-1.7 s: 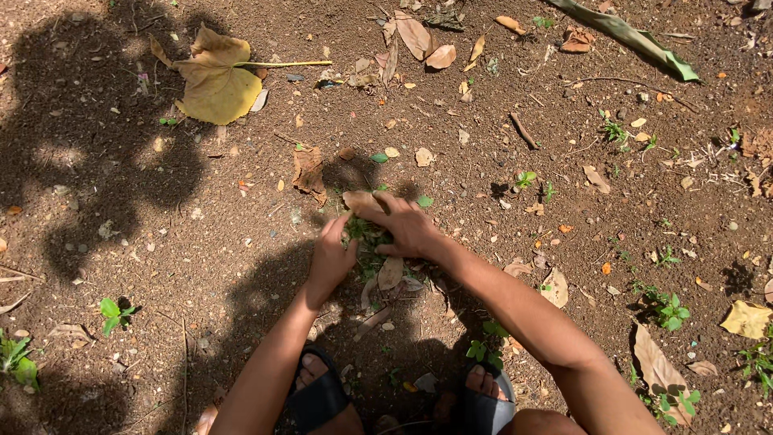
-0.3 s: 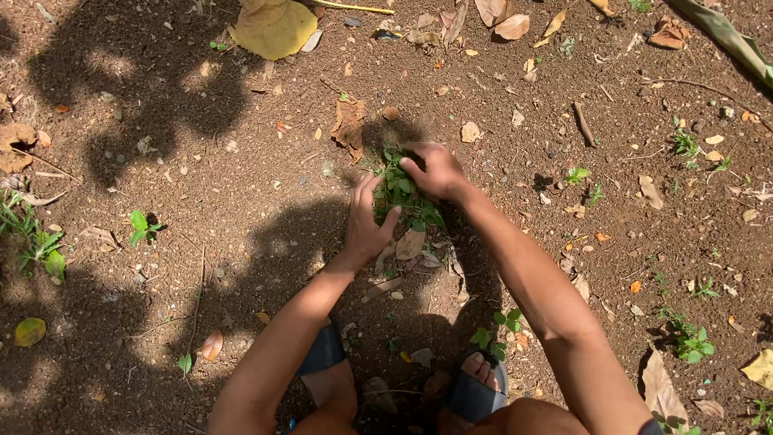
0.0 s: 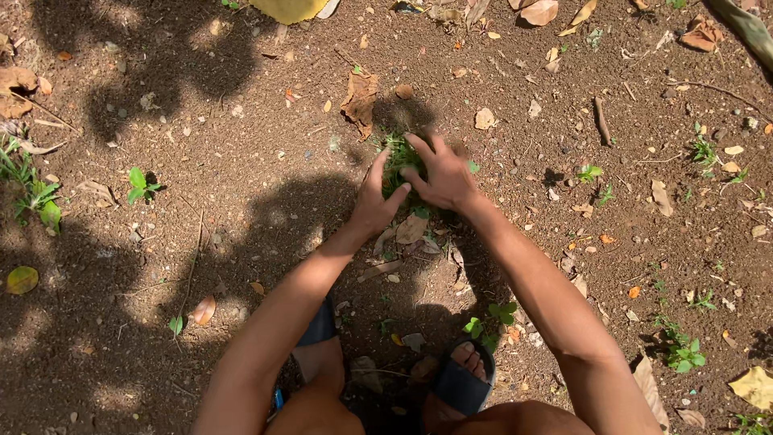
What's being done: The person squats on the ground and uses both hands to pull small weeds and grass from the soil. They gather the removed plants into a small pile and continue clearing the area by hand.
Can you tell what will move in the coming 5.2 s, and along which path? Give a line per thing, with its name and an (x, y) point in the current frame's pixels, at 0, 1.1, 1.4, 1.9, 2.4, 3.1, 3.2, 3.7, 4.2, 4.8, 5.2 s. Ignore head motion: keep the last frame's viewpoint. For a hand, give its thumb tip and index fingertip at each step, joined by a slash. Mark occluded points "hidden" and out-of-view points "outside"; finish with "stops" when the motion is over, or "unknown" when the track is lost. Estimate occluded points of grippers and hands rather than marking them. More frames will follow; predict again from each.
bunch of green leafy weeds: (400, 169) (389, 194) stops
left hand: (405, 181)/(388, 148) (45, 411)/outside (57, 428)/(62, 420) (149, 389)/(149, 375) (156, 340)/(148, 325) (169, 288)/(157, 275) (171, 281)/(169, 277) (163, 277)/(165, 281) (56, 340)/(68, 348) outside outside
right hand: (404, 168)/(407, 133) (241, 197)/(231, 174) (204, 261)/(187, 237) (181, 321)/(180, 321) (214, 313)/(203, 312) (218, 255)/(217, 257) (216, 256)/(212, 255) (215, 247)/(215, 250) (199, 270)/(193, 275) outside outside

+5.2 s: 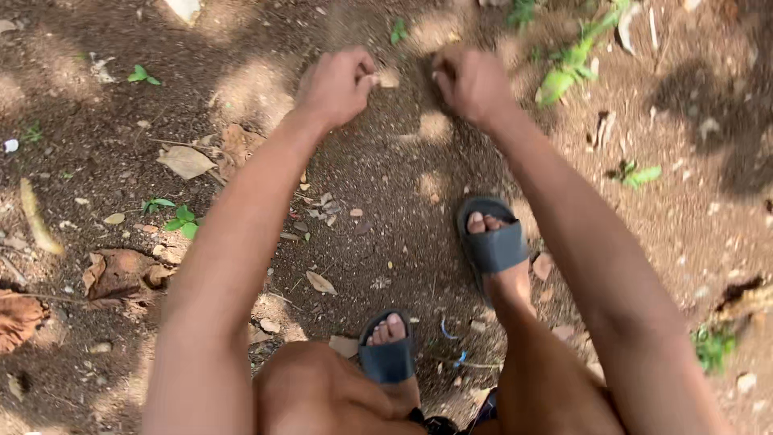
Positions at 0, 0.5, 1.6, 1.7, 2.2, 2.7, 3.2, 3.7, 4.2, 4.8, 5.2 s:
crumpled brown dry leaf: (239, 147) (239, 147) (239, 147) (239, 147) (264, 144) (238, 96) (250, 176) stops
left hand: (368, 81)/(374, 78) (414, 33)/(402, 18) (338, 135)/(334, 142) (291, 168)/(294, 167) (246, 183)/(248, 144) (111, 154)/(128, 125) (214, 336)/(194, 323) (225, 280)/(225, 279) (193, 306)/(196, 303) (222, 409)/(239, 403) outside
right hand: (454, 69)/(440, 81) (408, 49)/(408, 45) (378, 43)/(378, 47) (355, 60)/(353, 64) (289, 153)/(273, 140) (285, 143)/(286, 135) (331, 244)/(333, 225) (245, 257)/(234, 248) (253, 272)/(238, 266) (183, 329)/(189, 324) (203, 387)/(208, 377)

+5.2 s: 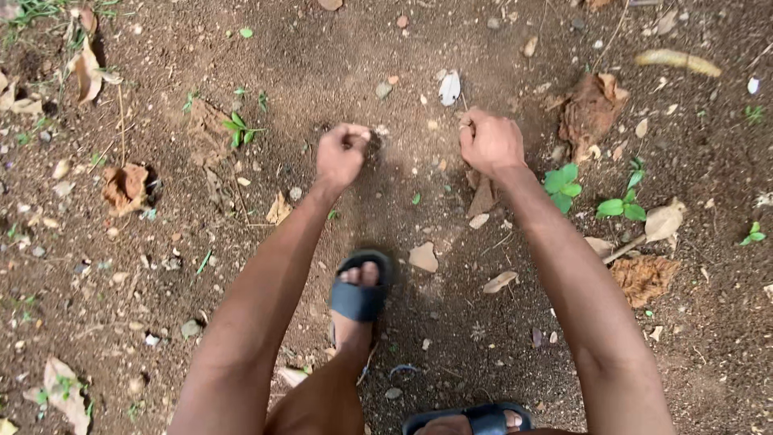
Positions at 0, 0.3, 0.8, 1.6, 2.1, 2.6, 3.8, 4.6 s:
left hand: (369, 137)/(371, 134) (349, 42)/(354, 57) outside outside outside outside outside outside
right hand: (464, 133)/(465, 135) (492, 93)/(501, 96) (533, 2)/(529, 14) outside outside outside outside outside

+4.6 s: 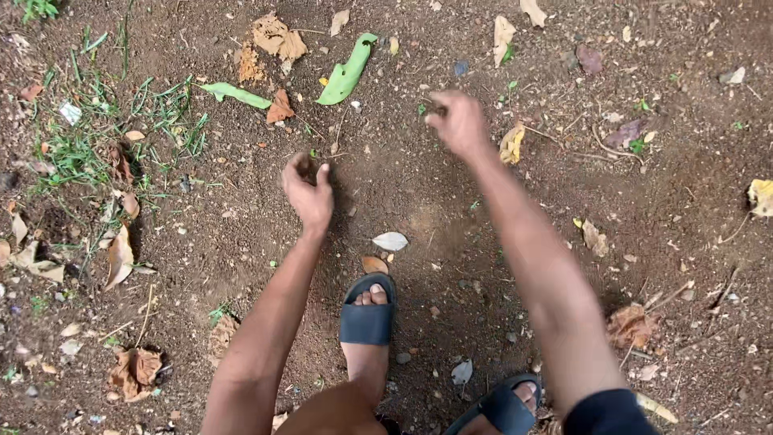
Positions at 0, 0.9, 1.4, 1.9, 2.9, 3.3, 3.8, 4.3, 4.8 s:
left hand: (323, 164)/(305, 156) (344, 129)/(345, 111) (283, 148)/(291, 140) (173, 170)/(174, 168) (30, 171)/(40, 163) (74, 187)/(60, 176) (86, 175)/(94, 174) (22, 176)/(6, 170) (73, 149)/(81, 148)
right hand: (428, 117)/(426, 99) (437, 181)/(420, 173) (429, 68)/(429, 93) (229, 104)/(230, 106) (21, 59)/(26, 65) (83, 164)/(71, 155) (67, 153)/(65, 156) (72, 158)/(70, 163) (55, 132)/(33, 125)

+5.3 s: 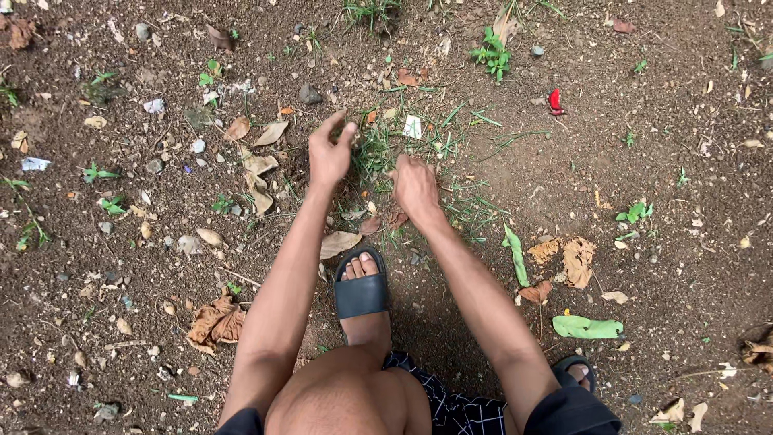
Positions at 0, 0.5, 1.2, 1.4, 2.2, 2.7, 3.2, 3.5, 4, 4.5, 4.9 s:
left hand: (354, 125)/(351, 115) (366, 167)/(361, 172) (382, 154)/(377, 130) (387, 144)/(391, 149) (344, 149)/(339, 132) (338, 140)/(340, 132) (317, 78)/(321, 67) (376, 37)/(384, 33) outside outside (433, 3)/outside
right hand: (395, 174)/(396, 173) (405, 168)/(405, 148) (405, 172)/(402, 176) (418, 163)/(411, 165) (379, 144)/(373, 146) (354, 143)/(359, 145) (424, 51)/(428, 66) outside (440, 10)/outside (454, 6)/(450, 5) outside

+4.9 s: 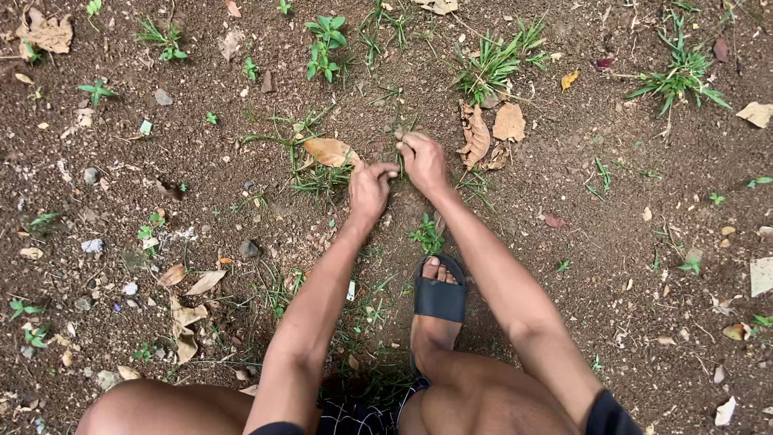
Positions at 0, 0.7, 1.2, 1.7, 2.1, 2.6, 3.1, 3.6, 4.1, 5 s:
left hand: (387, 172)/(398, 172) (392, 160)/(399, 160) (392, 179)/(390, 151) (392, 181)/(396, 176) (399, 183)/(403, 172) (403, 182)/(410, 187) (354, 166)/(354, 147) (227, 176)/(224, 167) (282, 145)/(276, 146) (256, 116)/(261, 117)
right hand: (398, 145)/(392, 138) (420, 173)/(414, 151) (407, 150)/(402, 152) (394, 148)/(408, 141) (403, 144)/(399, 142) (386, 155)/(393, 140) (394, 169)/(394, 167) (407, 107)/(393, 95) (349, 129)/(349, 128) (321, 130)/(327, 104)

